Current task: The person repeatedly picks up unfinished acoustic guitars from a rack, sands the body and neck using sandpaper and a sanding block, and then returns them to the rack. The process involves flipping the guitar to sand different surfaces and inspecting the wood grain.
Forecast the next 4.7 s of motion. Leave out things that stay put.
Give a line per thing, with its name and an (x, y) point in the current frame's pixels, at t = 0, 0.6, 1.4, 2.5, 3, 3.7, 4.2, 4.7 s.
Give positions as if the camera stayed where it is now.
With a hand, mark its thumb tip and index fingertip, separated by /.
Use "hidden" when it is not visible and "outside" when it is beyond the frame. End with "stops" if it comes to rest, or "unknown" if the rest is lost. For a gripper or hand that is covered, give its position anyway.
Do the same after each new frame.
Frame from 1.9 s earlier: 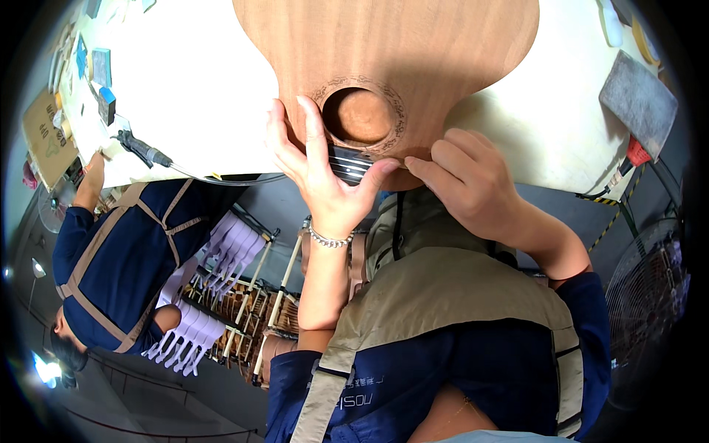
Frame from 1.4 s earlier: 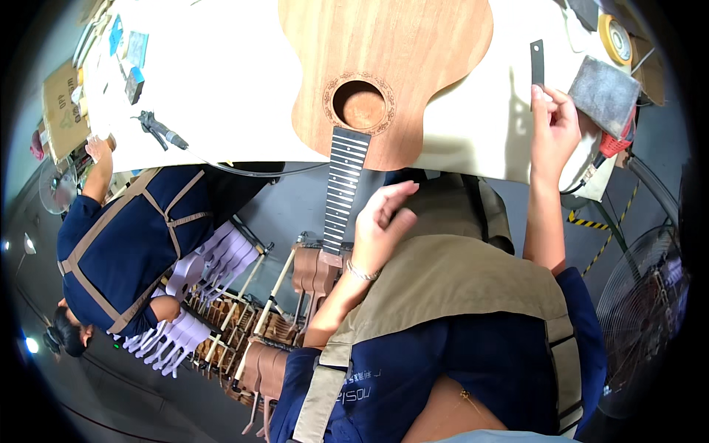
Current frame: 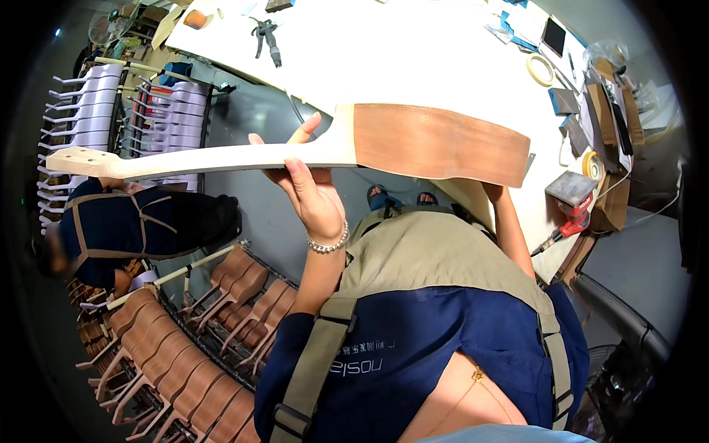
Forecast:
unfinished small wooden guitar: (393, 140) (357, 146) (337, 173) (376, 149) (405, 120) (358, 123) (370, 136) (406, 162)
left hand: (286, 159)/(256, 136) (262, 153)/(276, 146) (316, 166)/(332, 159) (272, 123)/(276, 100) (339, 114)/(331, 70) (253, 135)/(272, 123) (261, 140)/(280, 120) (304, 152)/(318, 128)
right hand: (476, 165)/(479, 151) (465, 163)/(482, 129) (422, 213)/(439, 139) (466, 180)/(506, 123) (482, 154)/(515, 118) (491, 155)/(468, 138) (482, 171)/(477, 153) (508, 168)/(491, 154)

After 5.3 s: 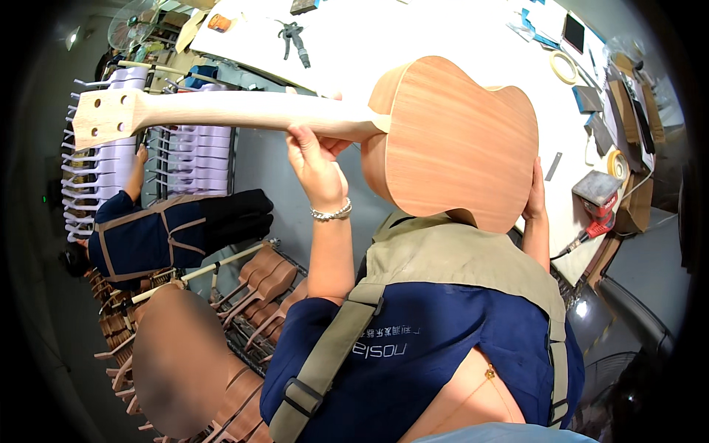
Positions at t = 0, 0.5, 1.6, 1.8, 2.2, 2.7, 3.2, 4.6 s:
unfinished small wooden guitar: (427, 138) (410, 119) (455, 71) (466, 73) (469, 68) (476, 62) (473, 51) (486, 64)
gray sandpaper pad: hidden (534, 26) (503, 23) (503, 23) (489, 32) (501, 33) (515, 20) (522, 32)
left hand: (289, 125)/(288, 95) (278, 50)/(323, 39) outside outside outside outside outside outside
right hand: (538, 159)/(514, 147) (490, 150)/(488, 152) (500, 29)/(498, 25) (498, 31)/(497, 27) (485, 44)/(487, 31) (492, 43)/(494, 29) (516, 25)/(512, 18) (507, 37)/(514, 31)

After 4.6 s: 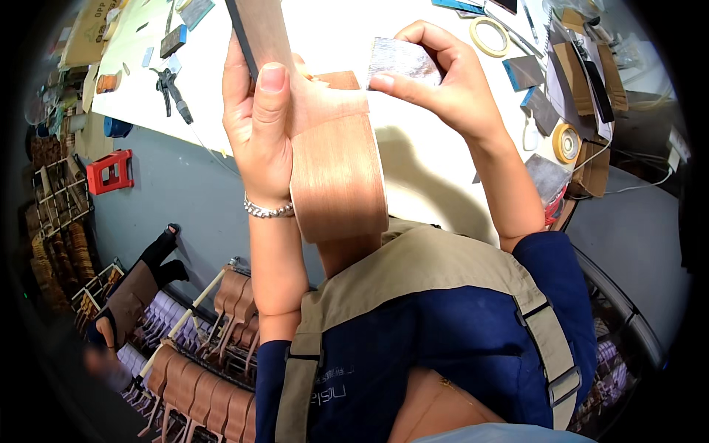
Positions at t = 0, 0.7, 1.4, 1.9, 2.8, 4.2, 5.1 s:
unfinished small wooden guitar: (336, 166) (316, 174) (321, 176) (331, 166) (286, 167) (276, 219) (271, 208)
gray sandpaper pad: (403, 63) (410, 63) (420, 45) (371, 74) (458, 36) (383, 61) (383, 61)
left hand: (267, 70)/(253, 28) (229, 94)/(233, 50) (246, 91)/(237, 45) (262, 75)/(255, 33) (168, 137)/(210, 86) (175, 340)/(161, 291) (184, 375)/(149, 320)
right hand: (375, 83)/(390, 59) (379, 98)/(386, 71) (396, 64)/(401, 51) (350, 94)/(362, 76) (453, 48)/(460, 25) (425, 191)/(409, 145) (378, 140)/(352, 142)

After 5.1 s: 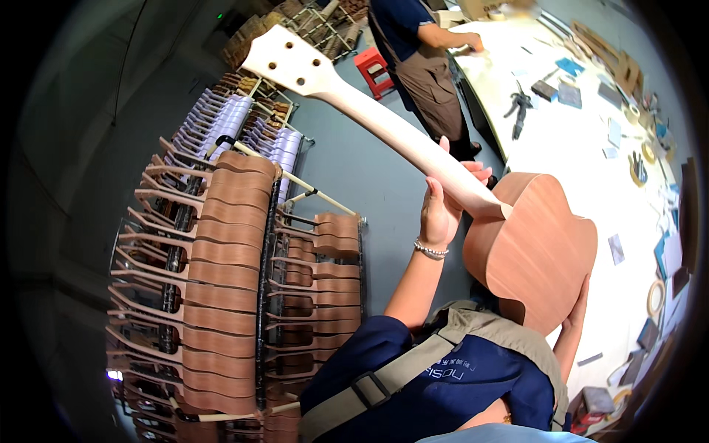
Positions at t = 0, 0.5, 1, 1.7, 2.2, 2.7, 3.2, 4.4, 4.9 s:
unfinished small wooden guitar: (518, 230) (423, 252) (375, 248) (364, 239) (348, 256) (331, 259) (330, 259) hidden hidden
unfinished small wooden guitar: hidden hidden hidden hidden hidden (329, 269) (328, 270) (462, 231) (521, 232)
left hand: (424, 181)/(439, 141) (377, 216)/(373, 209) (348, 208)/(351, 206) (342, 224)/(332, 228) (326, 257)/(325, 261) (305, 259)/(308, 264) (298, 268)/(299, 271) (292, 206)/(301, 213) (416, 178)/(447, 175)
right hand: (590, 275)/(574, 263) (527, 269)/(503, 281) (509, 257)/(495, 267) (420, 238)/(418, 247) (414, 234)/(416, 242) (419, 242)/(422, 249) (414, 244)/(418, 250) (541, 255)/(535, 253) (581, 285)/(576, 269)

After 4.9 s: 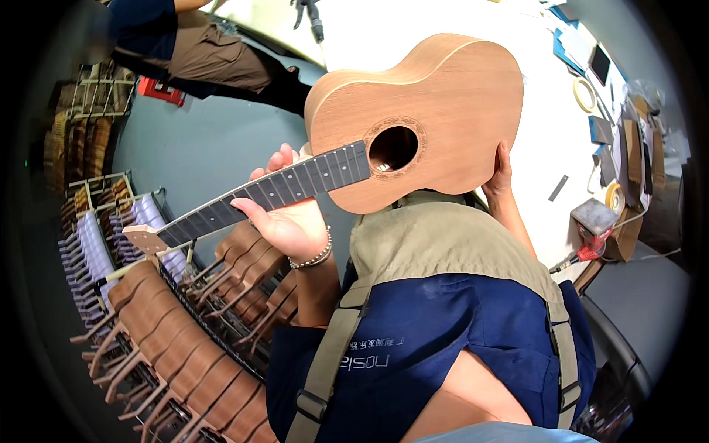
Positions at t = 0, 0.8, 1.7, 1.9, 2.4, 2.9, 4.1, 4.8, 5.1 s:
unfinished small wooden guitar: (397, 138) (399, 97) (406, 88) (407, 86) (393, 99) (403, 101) (368, 112) (370, 120) (376, 133)
left hand: (232, 207)/(258, 171) (224, 148)/(249, 121) (208, 159)/(251, 122) (211, 144)/(253, 110) (222, 103)/(248, 68) (223, 126)/(220, 72) (289, 116)/(258, 109) (263, 132)/(278, 120) (291, 130)/(312, 118)
right hand: (504, 141)/(484, 124) (542, 132)/(508, 107) (545, 133)/(523, 104) (540, 127)/(515, 102) (529, 107)/(503, 103) (519, 119)/(499, 109) (489, 121)/(509, 86) (469, 134)/(499, 80) (458, 168)/(474, 76)

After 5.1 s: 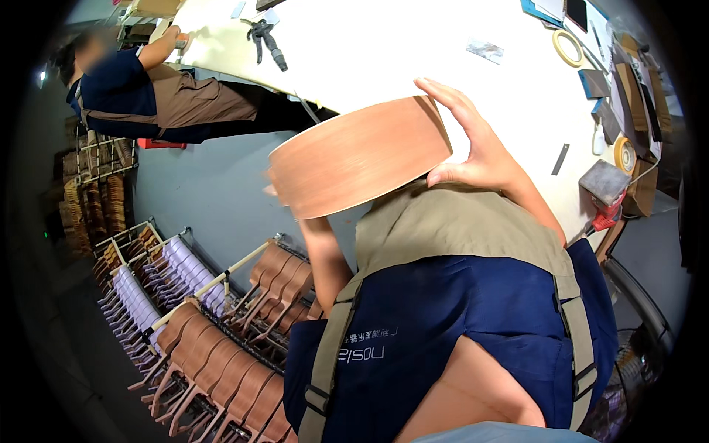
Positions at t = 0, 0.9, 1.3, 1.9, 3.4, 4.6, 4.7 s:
unfinished small wooden guitar: (354, 157) (343, 149) (340, 150) (349, 137) (365, 136) (325, 161) (323, 162)
left hand: (280, 170)/(297, 151) (275, 175)/(287, 156) (276, 183)/(282, 165) (269, 182)/(276, 175) (308, 161)/(315, 152) (272, 199)/(280, 196) (270, 197)/(277, 198)
right hand: (428, 189)/(424, 85) (446, 142)/(429, 110) (437, 153)/(425, 104) (414, 153)/(413, 101) (466, 106)/(440, 93) (351, 121)/(350, 69) (344, 133)/(338, 81)

